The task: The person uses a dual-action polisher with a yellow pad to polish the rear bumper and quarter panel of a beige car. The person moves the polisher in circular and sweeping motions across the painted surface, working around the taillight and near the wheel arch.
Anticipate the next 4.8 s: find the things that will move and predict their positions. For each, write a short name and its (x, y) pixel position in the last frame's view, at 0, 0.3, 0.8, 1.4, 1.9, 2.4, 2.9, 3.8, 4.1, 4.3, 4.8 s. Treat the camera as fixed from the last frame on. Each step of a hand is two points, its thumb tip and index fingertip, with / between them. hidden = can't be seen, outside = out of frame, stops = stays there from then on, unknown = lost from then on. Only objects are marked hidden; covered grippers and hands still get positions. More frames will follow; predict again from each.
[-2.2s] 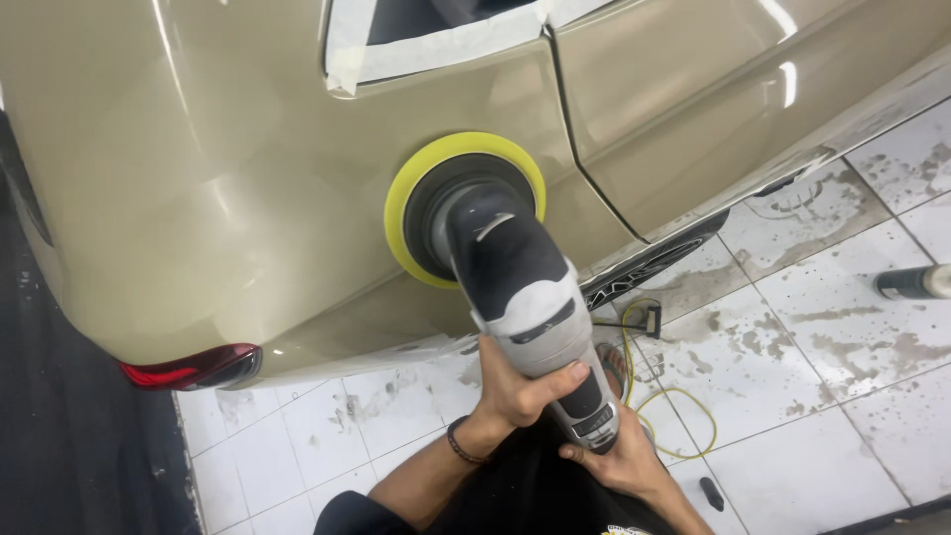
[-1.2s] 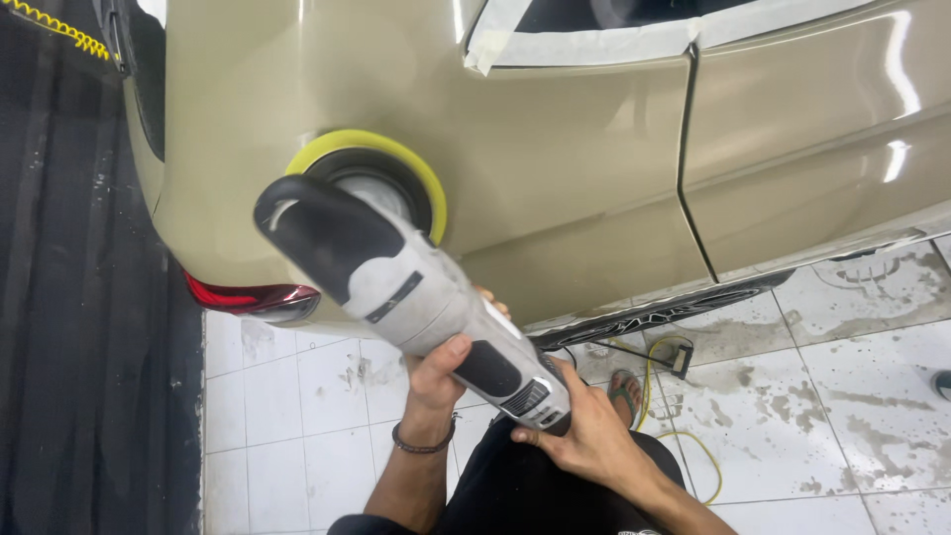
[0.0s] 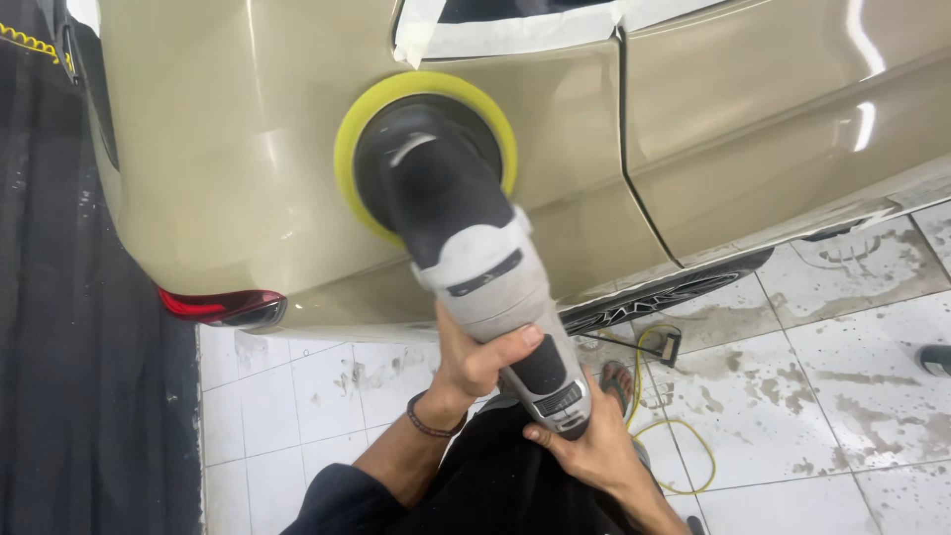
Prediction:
grey and black polisher with yellow pad: (473, 260) (493, 256) (542, 236) (581, 241) (391, 279) (356, 263) (425, 189) (246, 195) (191, 152) (172, 216) (274, 199)
left hand: (538, 336)/(528, 304) (580, 333)/(570, 302) (631, 320)/(617, 303) (652, 335)/(638, 307) (465, 343)/(463, 299) (386, 336)/(388, 294) (389, 307)/(403, 271) (185, 303)/(225, 263) (116, 259)/(193, 188) (151, 271)/(168, 252) (239, 286)/(257, 262)
right hand: (525, 436)/(557, 376) (538, 443)/(567, 381) (550, 434)/(572, 387) (560, 434)/(581, 413) (496, 432)/(523, 370) (454, 405)/(486, 346) (470, 375)/(498, 353) (336, 398)/(413, 311) (326, 358)/(378, 273) (301, 381)/(329, 275) (391, 384)/(436, 295)

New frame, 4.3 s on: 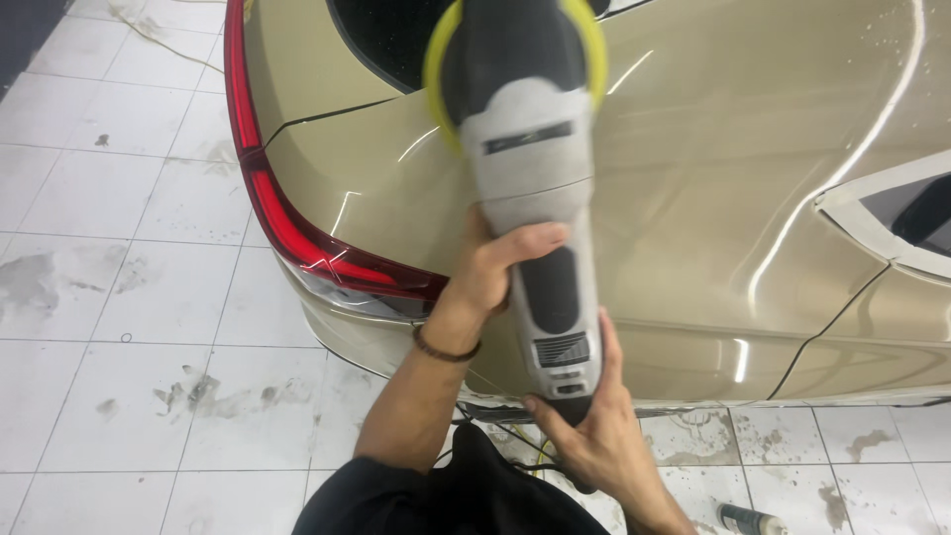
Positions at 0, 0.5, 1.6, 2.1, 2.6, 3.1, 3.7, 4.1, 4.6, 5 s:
grey and black polisher with yellow pad: (532, 186) (652, 233) (771, 263) (713, 278) outside outside (662, 300) outside outside outside
left hand: (564, 241)/(561, 227) (707, 314)/(694, 294) (833, 361)/(804, 334) (811, 359)/(798, 334) outside outside (760, 371)/(745, 332) outside outside outside
right hand: (528, 411)/(611, 316) (614, 445)/(680, 374) (672, 449)/(718, 412) (733, 457)/(766, 379) outside (921, 366)/outside (721, 446)/(740, 370) (900, 418)/(927, 362) outside outside

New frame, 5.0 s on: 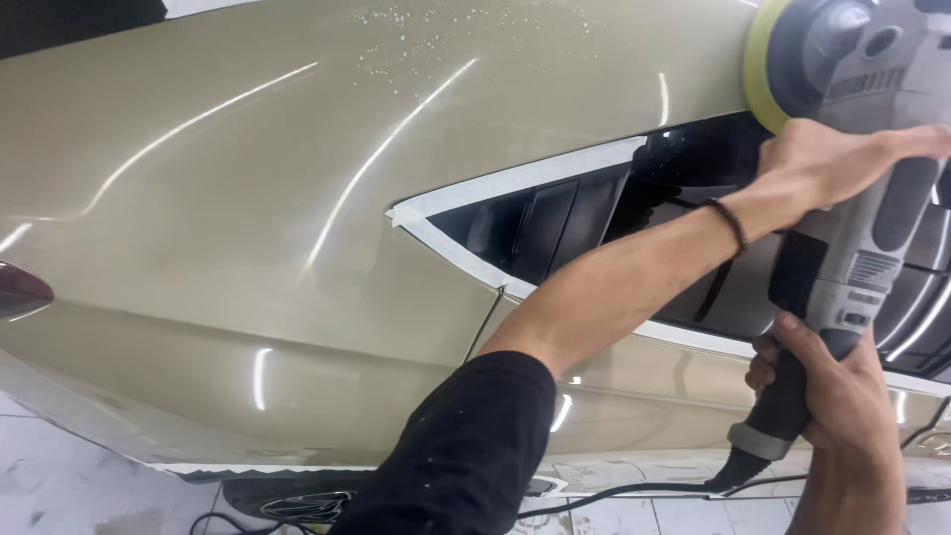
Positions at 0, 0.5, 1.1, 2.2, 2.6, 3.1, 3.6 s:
grey and black polisher with yellow pad: (869, 134) (446, 141) (365, 180) (420, 113) (196, 137) (659, 111) outside
left hand: outside/(847, 175) (472, 154)/(472, 153) (398, 220)/(405, 216) (424, 79)/(440, 68) (197, 125)/(261, 149) (688, 40)/(665, 61) outside/(939, 145)
right hand: (781, 323)/(808, 313) (476, 357)/(518, 263) (487, 424)/(514, 322) (485, 334)/(527, 213) (356, 354)/(359, 233) (675, 321)/(732, 202) (907, 324)/outside

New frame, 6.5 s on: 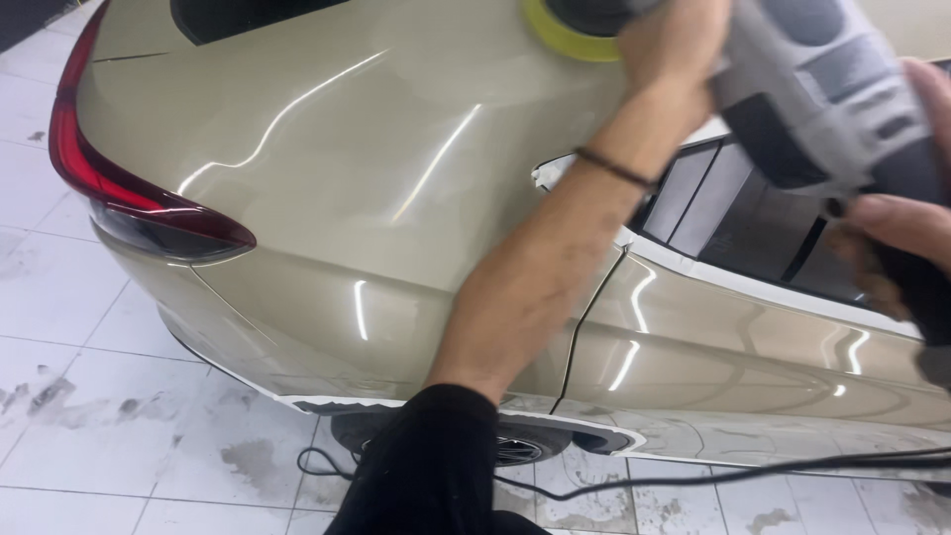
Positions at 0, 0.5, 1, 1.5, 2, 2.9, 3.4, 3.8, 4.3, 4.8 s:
grey and black polisher with yellow pad: (817, 82) (461, 142) outside outside (446, 150) (385, 235) (156, 191) (216, 154) (206, 92) (143, 133)
left hand: outside/(723, 9) (453, 130)/(492, 139) outside outside (451, 186)/(455, 176) (310, 272)/(345, 263) outside/(24, 165) (63, 106)/(141, 137) (25, 25)/(168, 88) outside/(62, 114)
right hand: (839, 213)/(856, 112) (606, 316)/(590, 204) (869, 326)/outside (836, 337)/outside (472, 375)/(533, 290) (317, 447)/(419, 398) (45, 446)/(171, 386) (104, 421)/(248, 338) (122, 355)/(247, 257) (10, 392)/(193, 298)

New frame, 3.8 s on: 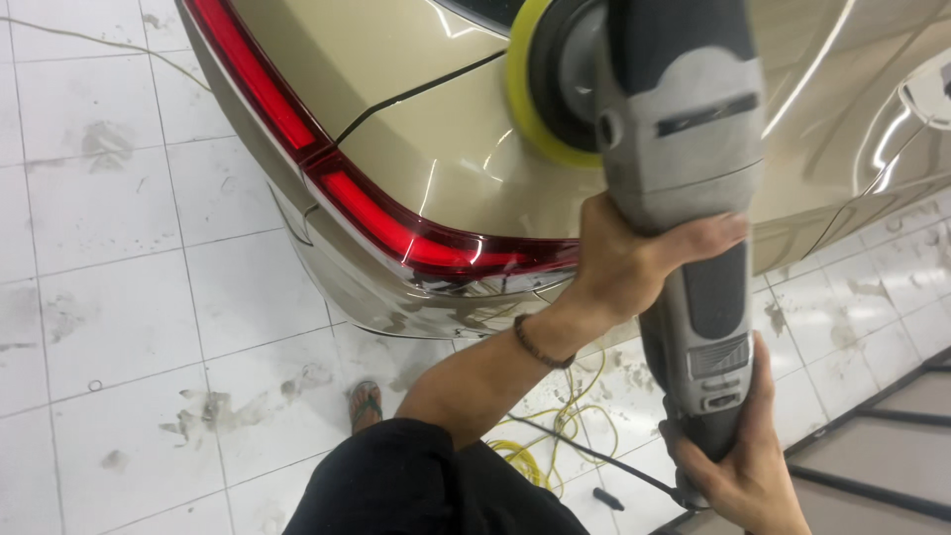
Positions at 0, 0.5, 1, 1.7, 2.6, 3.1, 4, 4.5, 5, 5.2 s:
grey and black polisher with yellow pad: (684, 186) (755, 135) (614, 193) (687, 174) (607, 174) (549, 177) (600, 197) (641, 217) (637, 210) (616, 182)
left hand: (740, 233)/(712, 216) (816, 178)/(795, 162) (646, 238)/(636, 224) (643, 217)/(649, 190) (614, 204)/(636, 174) (546, 214)/(572, 189) (627, 241)/(637, 217) (668, 297)/(664, 262) (662, 287)/(656, 266) (637, 264)/(635, 241)
right hand: (675, 442)/(757, 341) (743, 403)/(853, 294) (667, 462)/(742, 335) (787, 441)/(796, 443) (661, 459)/(755, 314) (633, 466)/(707, 306) (657, 481)/(738, 334) (641, 463)/(728, 370) (626, 433)/(709, 354) (622, 408)/(703, 326)

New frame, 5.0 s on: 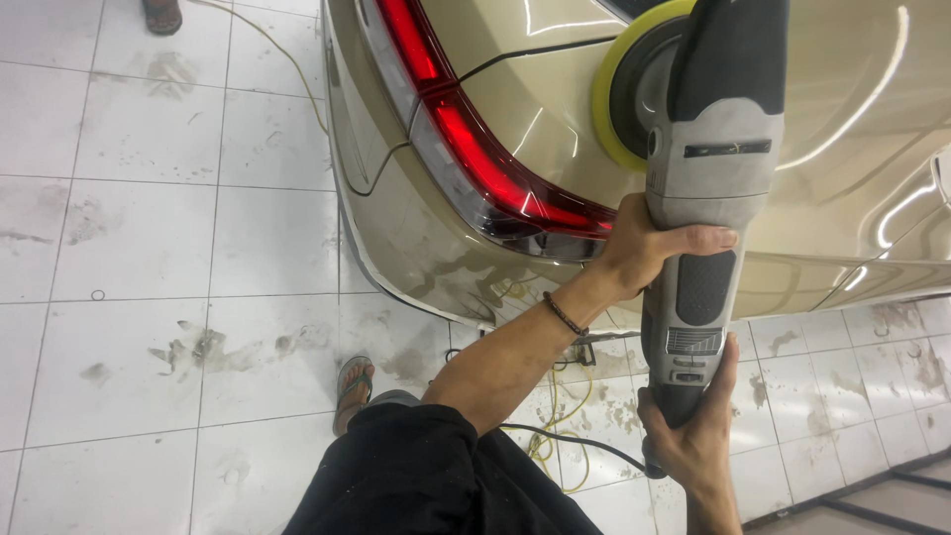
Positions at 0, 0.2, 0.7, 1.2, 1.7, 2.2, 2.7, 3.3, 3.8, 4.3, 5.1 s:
grey and black polisher with yellow pad: (710, 193) (697, 165) (704, 174) (705, 184) (684, 195) (666, 166) (694, 152) (624, 148) (713, 144) (636, 123) (660, 123)
left hand: (731, 249)/(722, 239) (714, 224)/(710, 212) (723, 228)/(720, 210) (721, 239)/(721, 216) (702, 249)/(699, 228) (680, 217)/(682, 200) (706, 204)/(713, 190) (630, 195)/(638, 181) (722, 194)/(728, 184) (641, 167)/(649, 161) (662, 163)/(672, 159)
right hand: (649, 405)/(741, 345) (650, 382)/(739, 319) (659, 385)/(744, 322) (654, 392)/(744, 332) (646, 404)/(732, 344) (639, 394)/(727, 324) (635, 380)/(739, 313) (611, 385)/(700, 309) (652, 388)/(755, 322) (615, 368)/(710, 294) (617, 374)/(719, 301)

